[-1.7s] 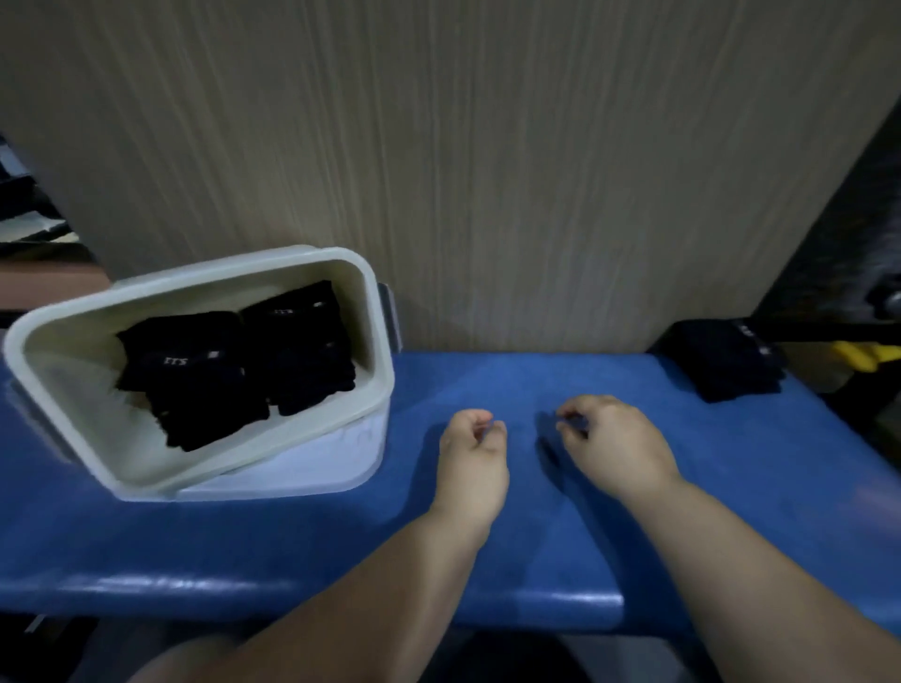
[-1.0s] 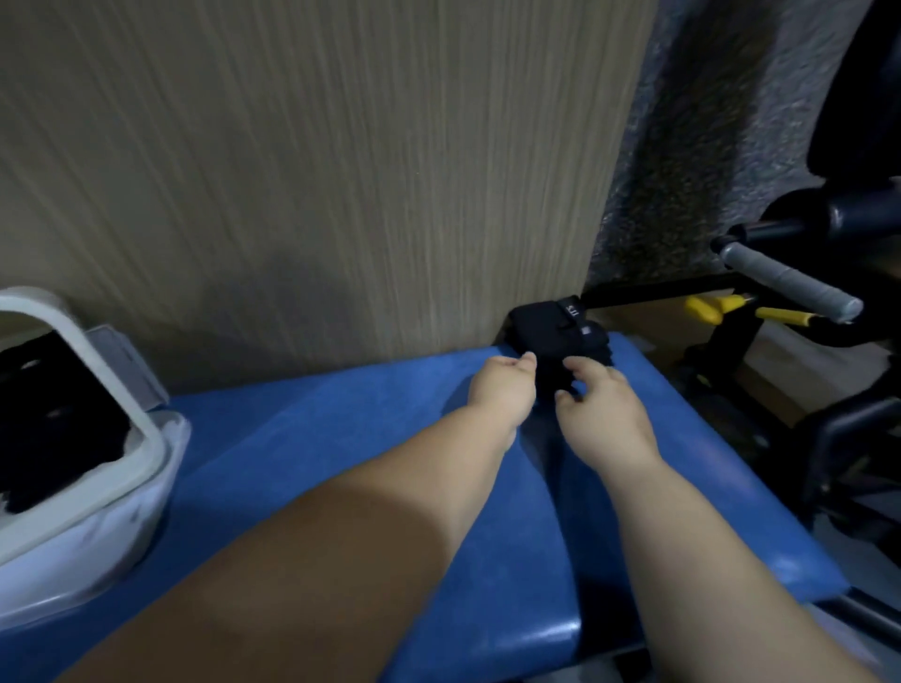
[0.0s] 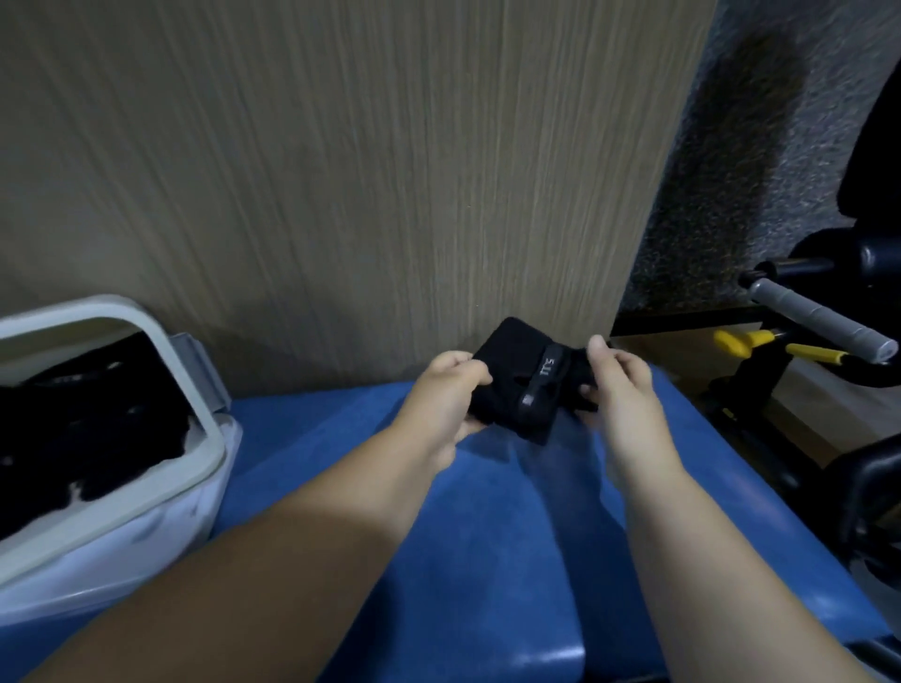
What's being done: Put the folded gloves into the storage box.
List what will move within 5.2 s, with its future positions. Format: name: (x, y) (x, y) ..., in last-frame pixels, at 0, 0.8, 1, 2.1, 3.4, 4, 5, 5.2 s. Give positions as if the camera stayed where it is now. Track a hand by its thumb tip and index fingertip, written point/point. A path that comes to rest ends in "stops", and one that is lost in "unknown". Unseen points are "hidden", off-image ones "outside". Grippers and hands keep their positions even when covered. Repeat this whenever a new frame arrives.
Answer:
folded black gloves: (524, 377) (266, 483) (183, 470) (70, 371) (61, 366) (88, 383) (53, 376) (44, 372)
left hand: (486, 378)/(487, 367) (204, 472)/(222, 475) (113, 456)/(121, 465) outside outside (4, 441)/(17, 391) outside outside
right hand: (587, 334)/(583, 357) (249, 452)/(252, 461) (146, 456)/(161, 464) (35, 353)/(43, 359) (37, 373)/(51, 346) (67, 409)/(65, 381) (24, 392)/(30, 349) (24, 395)/(27, 351)

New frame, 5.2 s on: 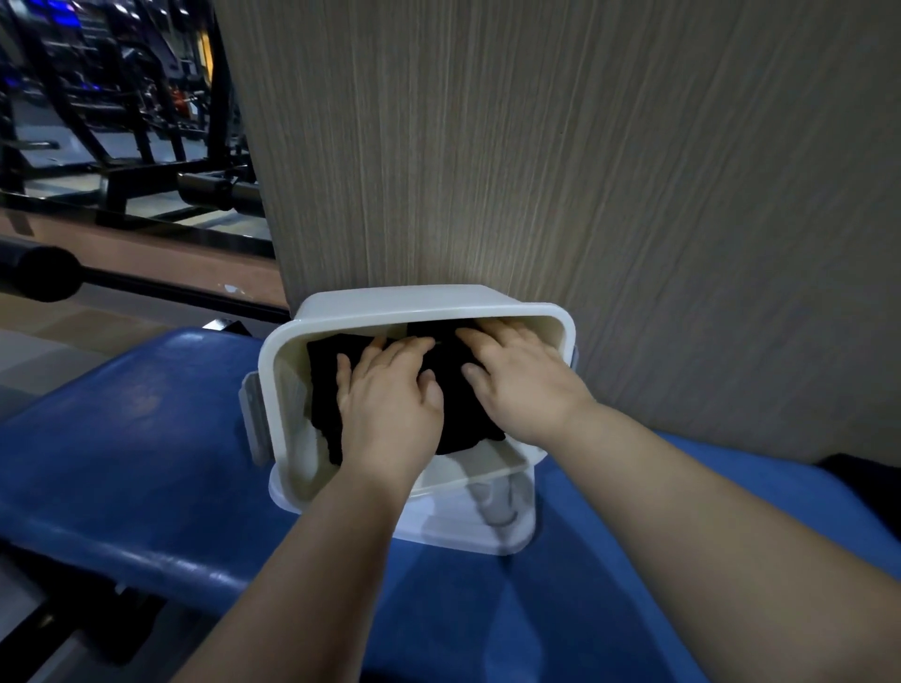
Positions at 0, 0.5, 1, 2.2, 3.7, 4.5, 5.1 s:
folded black gloves: (445, 338) (468, 339) stops
folded black gloves: (869, 486) (869, 486) (869, 486) (830, 492) (488, 449) (380, 372) (362, 361)
left hand: (421, 368)/(427, 331) (592, 486)/(591, 456) (838, 539)/(815, 528) (881, 506)/(879, 500) (458, 440)/(465, 435) (345, 356)/(354, 352) (342, 359)/(334, 357)
right hand: (464, 359)/(456, 321) (661, 506)/(650, 468) outside outside (501, 432)/(503, 430) (400, 334)/(396, 338) (391, 370)/(406, 329)

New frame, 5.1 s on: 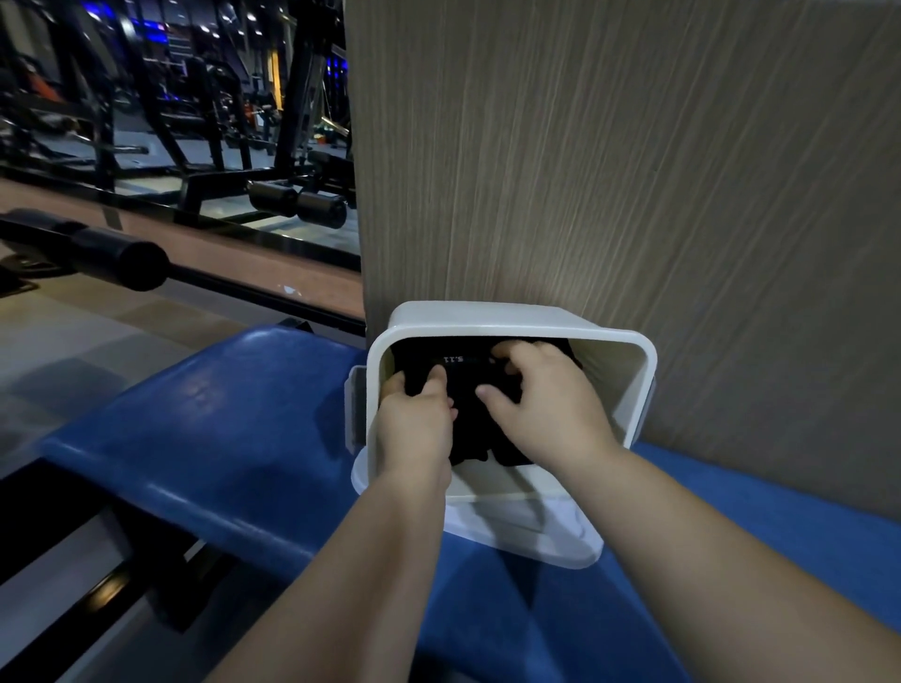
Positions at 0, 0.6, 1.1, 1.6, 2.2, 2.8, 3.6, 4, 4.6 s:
folded black gloves: (458, 369) (444, 362) (437, 363) (765, 467) stops
white plastic storage box: (507, 404) (507, 404) (507, 404) (507, 404) (470, 402) (518, 407) (755, 518) (773, 526) (794, 531)
left hand: (432, 366)/(420, 363) (438, 384)/(415, 336) (436, 382)/(413, 349) (471, 392)/(412, 341) (393, 426)/(375, 439) (417, 412)/(418, 421) (693, 433)/(679, 469) (713, 434)/(707, 469) (723, 440)/(695, 442)
right hand: (481, 379)/(494, 342) (457, 387)/(450, 346) (462, 395)/(450, 352) (557, 420)/(544, 392) (623, 439)/(629, 453) (707, 452)/(712, 487) outside outside outside

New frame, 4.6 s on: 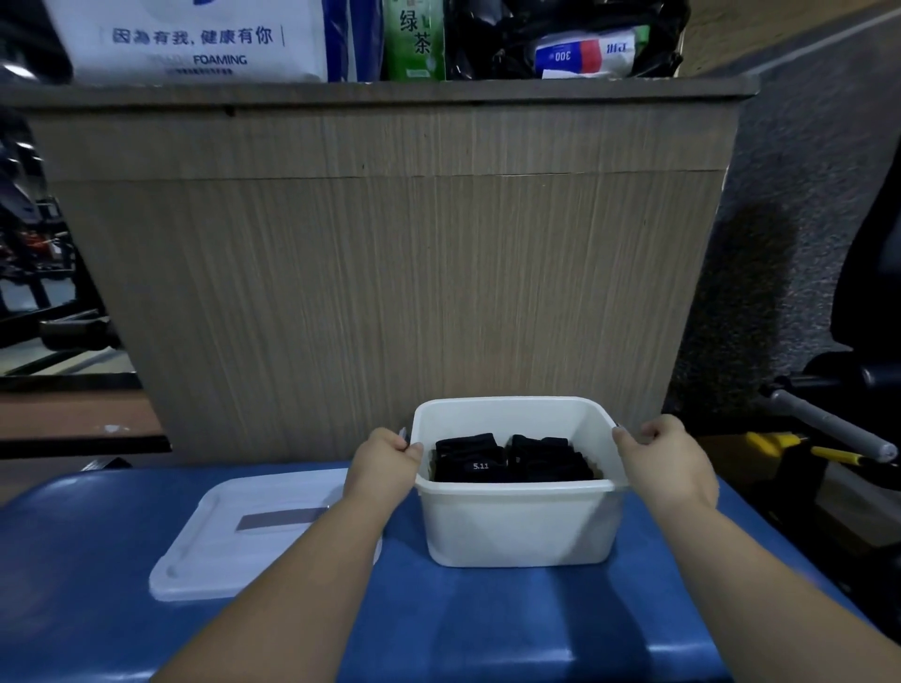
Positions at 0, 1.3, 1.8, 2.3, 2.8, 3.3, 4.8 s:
white box lid with gray handle: (275, 525) (271, 526) (253, 531) (228, 532) (190, 482) (348, 418) (517, 439)
left hand: (414, 441)/(403, 449) (202, 555)/(163, 552) (169, 552)/(140, 571) (124, 550)/(122, 562) (80, 502)/(57, 496) (255, 440)/(258, 430) (427, 437)/(415, 431)
right hand: (623, 425)/(644, 432) (339, 515)/(370, 501) (324, 511)/(354, 485) (310, 508)/(342, 490) (288, 440)/(322, 420) (432, 387)/(457, 374) (584, 423)/(601, 432)

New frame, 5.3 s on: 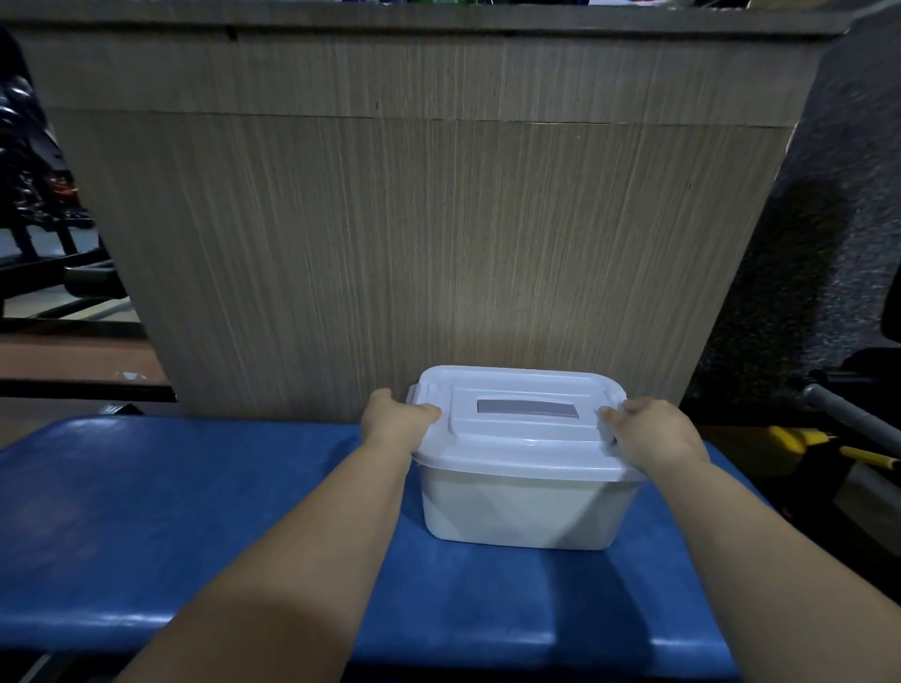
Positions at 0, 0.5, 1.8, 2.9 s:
white plastic storage box: (524, 479) (524, 479) (522, 479) (520, 453)
white box lid with gray handle: (525, 418) (525, 418) (525, 419) (522, 396)
right hand: (605, 405)/(615, 417) (603, 407)/(616, 417) (623, 418)/(639, 438) (608, 401)/(628, 390)

